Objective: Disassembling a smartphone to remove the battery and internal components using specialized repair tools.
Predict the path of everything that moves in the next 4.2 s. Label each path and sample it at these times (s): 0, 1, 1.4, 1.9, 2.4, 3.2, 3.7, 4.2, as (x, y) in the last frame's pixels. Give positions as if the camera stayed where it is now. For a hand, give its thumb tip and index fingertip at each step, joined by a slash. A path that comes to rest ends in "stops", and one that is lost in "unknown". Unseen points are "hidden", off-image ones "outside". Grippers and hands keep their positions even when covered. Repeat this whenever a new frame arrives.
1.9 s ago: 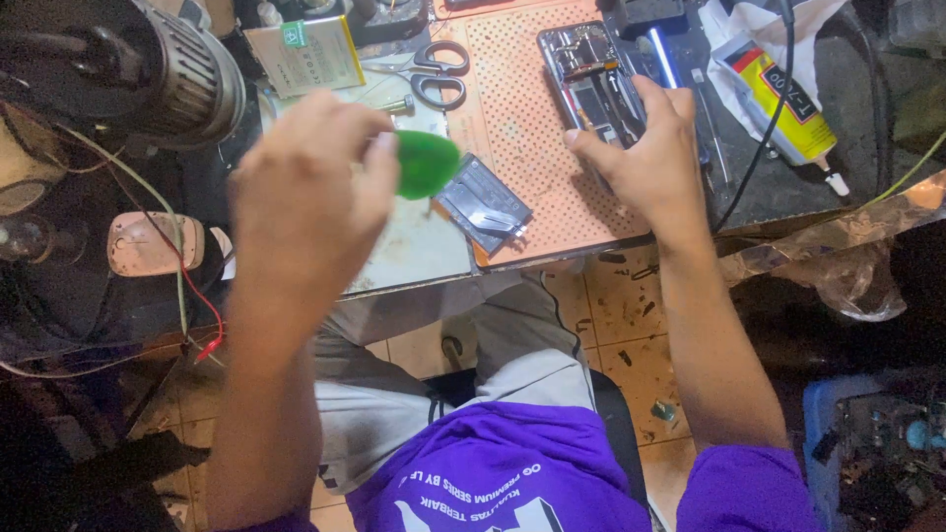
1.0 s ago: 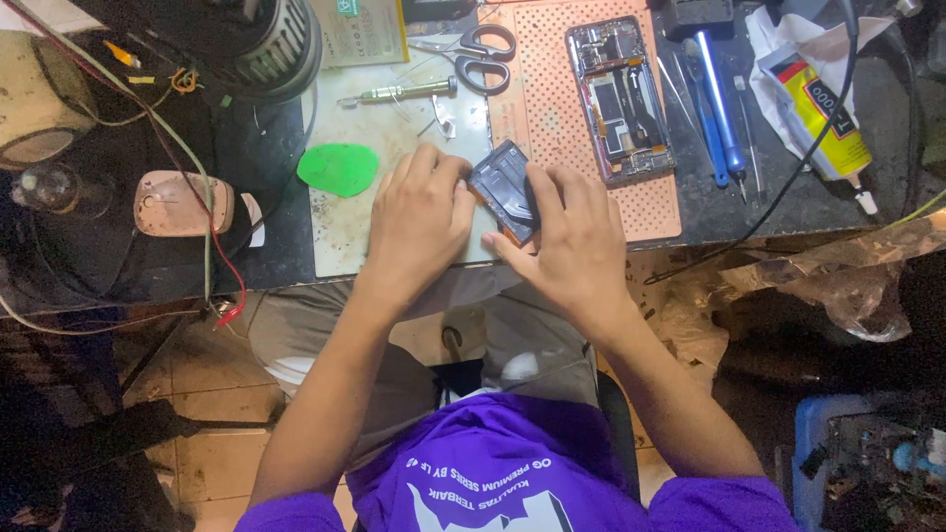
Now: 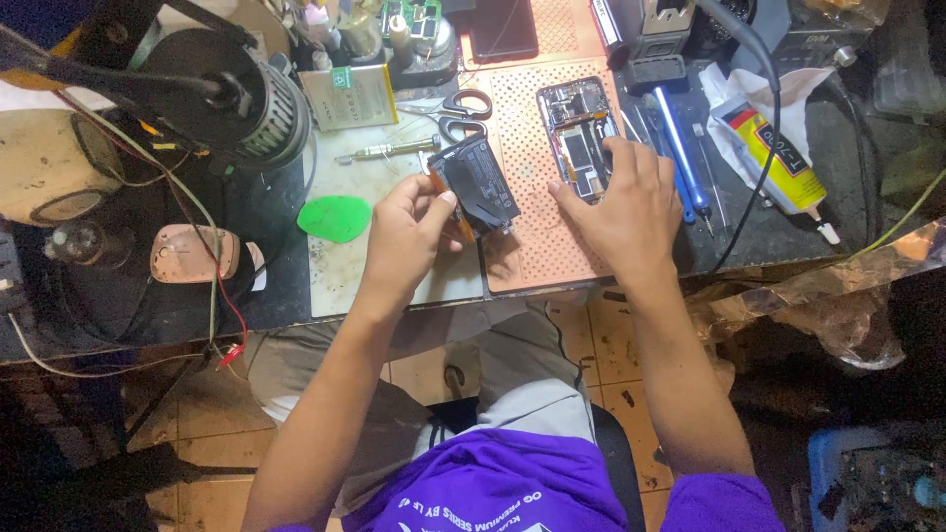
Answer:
black phone battery: (475, 185) (578, 107) stops
opened smartphone: (582, 145) (642, 169) (554, 279) (527, 325) (504, 401) (492, 474) (486, 451) (467, 307)
metal tweezers: (636, 129) (636, 129) (636, 129) (636, 129) (636, 129) (636, 129) (635, 133) (646, 163)
left hand: (450, 197)/(458, 193) (535, 104)/(568, 98) (460, 224)/(540, 168) (503, 253)/(562, 212) (523, 372)/(542, 274) (506, 450)/(516, 364) (503, 424)/(518, 331) (485, 285)/(504, 210)
right hand: (558, 191)/(609, 141) (612, 249)/(676, 207) (569, 334)/(618, 283) (554, 296)/(548, 273) (557, 377)/(530, 381) (595, 359)/(599, 371) (658, 163)/(664, 152) (664, 187)/(653, 174)

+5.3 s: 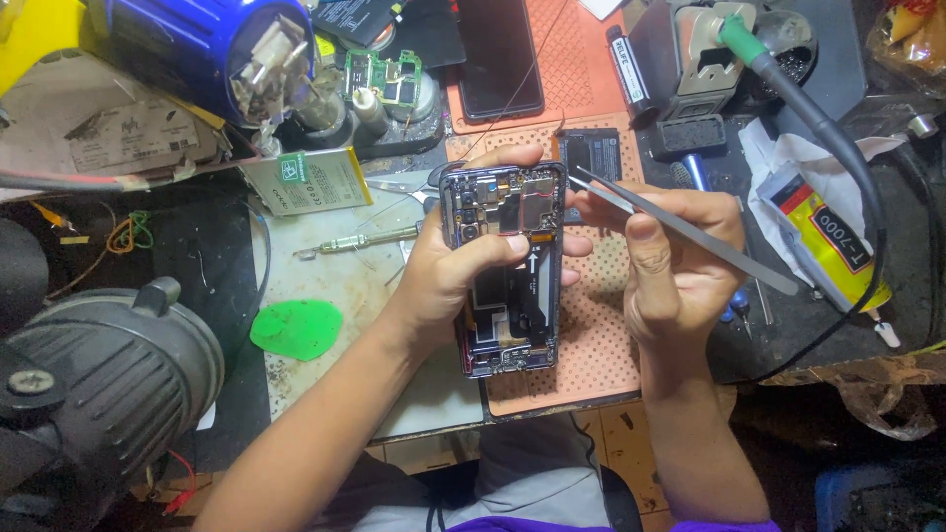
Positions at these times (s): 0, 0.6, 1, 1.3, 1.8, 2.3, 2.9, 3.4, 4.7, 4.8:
metal tweezers: (683, 229) (663, 230) (662, 242) (658, 266) (661, 244) (693, 247) (689, 223) (684, 228) (653, 242) (663, 245)
right hand: (634, 216)/(652, 206) (617, 221)/(608, 195) (619, 228)/(608, 201) (618, 238)/(607, 210) (623, 233)/(613, 204) (667, 231)/(646, 186) (633, 218)/(635, 197) (644, 225)/(645, 190) (605, 232)/(616, 212) (614, 234)/(629, 211)

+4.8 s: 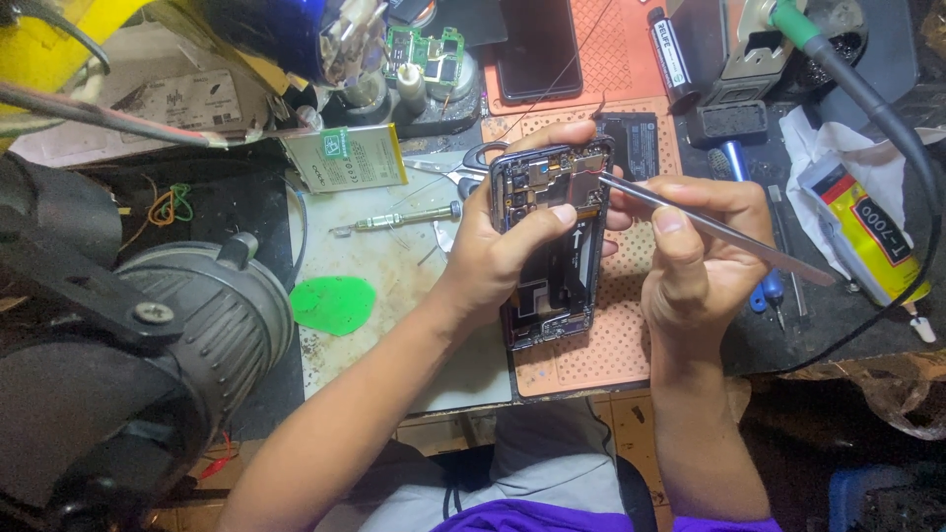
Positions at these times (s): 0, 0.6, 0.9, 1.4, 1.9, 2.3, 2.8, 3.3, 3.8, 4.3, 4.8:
opened smartphone: (550, 244) (550, 245) (551, 245) (547, 247) (549, 246) (551, 249) (563, 259) (568, 267) stops
metal tweezers: (714, 228) (703, 226) (699, 223) (706, 228) (710, 232) (698, 251) (755, 349) (766, 313) (750, 315) (756, 314) (754, 303)
left hand: (577, 212)/(588, 132) (576, 213)/(590, 133) (578, 210)/(589, 135) (533, 172)/(580, 126) (499, 144)/(584, 126) (518, 149)/(586, 132) (551, 251)/(616, 145) (552, 263)/(626, 153) (562, 266)/(625, 159) (568, 260)/(625, 164) (583, 236)/(623, 159)
right hand: (663, 215)/(678, 193) (654, 212)/(664, 197) (658, 218)/(668, 200) (668, 237)/(670, 220) (670, 241)/(675, 222) (664, 266)/(663, 250) (679, 360)/(682, 327) (700, 287)/(728, 262) (672, 284)/(685, 268) (681, 274)/(692, 264) (684, 270)/(693, 258)

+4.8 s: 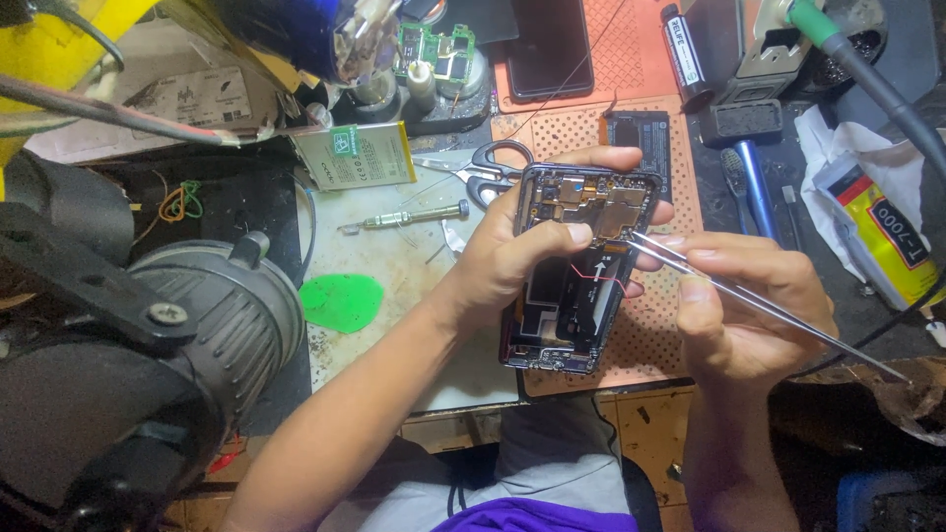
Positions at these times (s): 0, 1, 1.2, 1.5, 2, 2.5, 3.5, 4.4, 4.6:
metal tweezers: (766, 306) (779, 289) (777, 291) (786, 270) (785, 271) (742, 312) (725, 348) (714, 355) (733, 342)
left hand: (592, 235)/(633, 158) (597, 241)/(639, 166) (598, 242)/(641, 171) (605, 244)/(647, 179) (598, 240)/(639, 170) (524, 179)/(638, 154) (521, 160)/(629, 142) (602, 247)/(627, 149) (615, 267)/(632, 159)
right hand: (695, 271)/(704, 259) (705, 272)/(705, 256) (700, 273)/(701, 260) (703, 265)/(693, 252) (709, 278)/(703, 263) (648, 304)/(707, 304) (617, 323)/(668, 354) (663, 372)/(676, 342) (705, 382)/(710, 338)

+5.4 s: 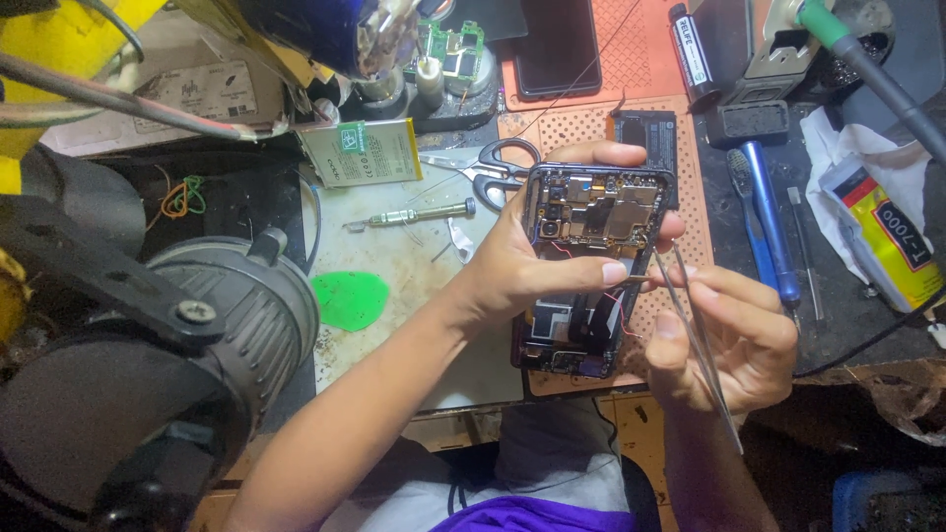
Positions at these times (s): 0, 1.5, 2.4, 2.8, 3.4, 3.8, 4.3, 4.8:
opened smartphone: (588, 270) (613, 285) (568, 309) (567, 264) (464, 380) (420, 365) (483, 335) (551, 262)
metal tweezers: (701, 349) (744, 316) (708, 335) (682, 268) stops
thin metal pry card: hidden hidden hidden hidden hidden hidden (635, 173) (706, 217)
left hand: (623, 274)/(637, 162) (623, 284)/(618, 226) (587, 259)/(635, 228) (584, 213)/(605, 136) (452, 322)/(438, 247) (399, 318)/(383, 250) (487, 295)/(484, 214) (575, 238)/(575, 170)
right hand: (667, 314)/(707, 299) (687, 281)/(710, 245) (638, 305)/(669, 263) (680, 284)/(686, 251) (441, 73)/(451, 26) (402, 85)/(422, 90) (617, 196)/(635, 160) (664, 228)/(659, 216)

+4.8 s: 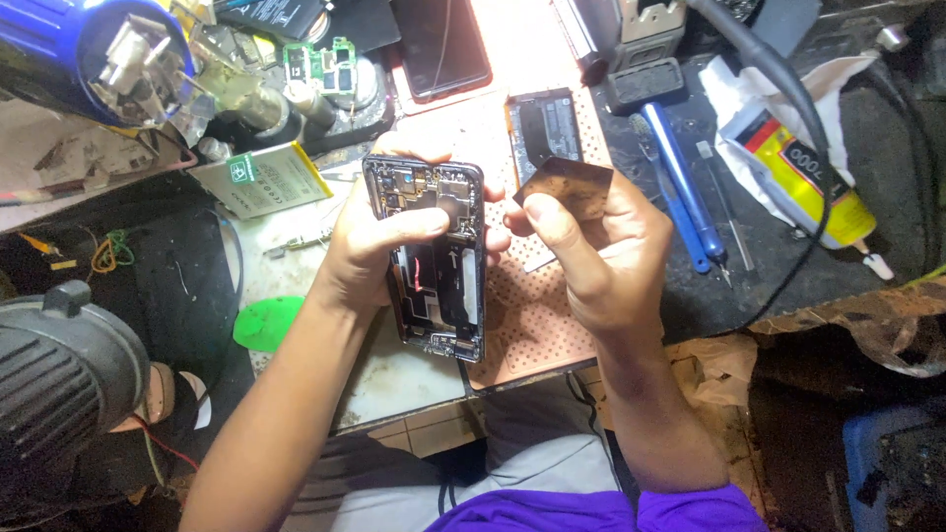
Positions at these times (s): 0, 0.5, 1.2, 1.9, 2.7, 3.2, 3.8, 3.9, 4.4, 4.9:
opened smartphone: (430, 257) (420, 257) (421, 258) (425, 253) (448, 280) (470, 283) (443, 227) (438, 235) (448, 271) (439, 265)
thin metal pry card: (566, 189) (525, 197) (535, 192) (522, 195) hidden hidden hidden hidden hidden hidden
left hand: (443, 230)/(442, 165) (431, 226)/(428, 167) (440, 231)/(436, 176) (445, 216)/(438, 167) (438, 204)/(449, 170) (365, 191)/(347, 185) (459, 196)/(448, 132) (454, 200)/(445, 130) (460, 214)/(457, 145) (448, 213)/(447, 152)
right hand: (528, 207)/(526, 196) (493, 208)/(490, 208) (500, 203)/(496, 209) (498, 195)/(498, 181) (277, 72)/(333, 52) (335, 229)/(306, 217) (246, 216)/(259, 234) (242, 222)/(260, 236) (558, 229)/(540, 209) outside

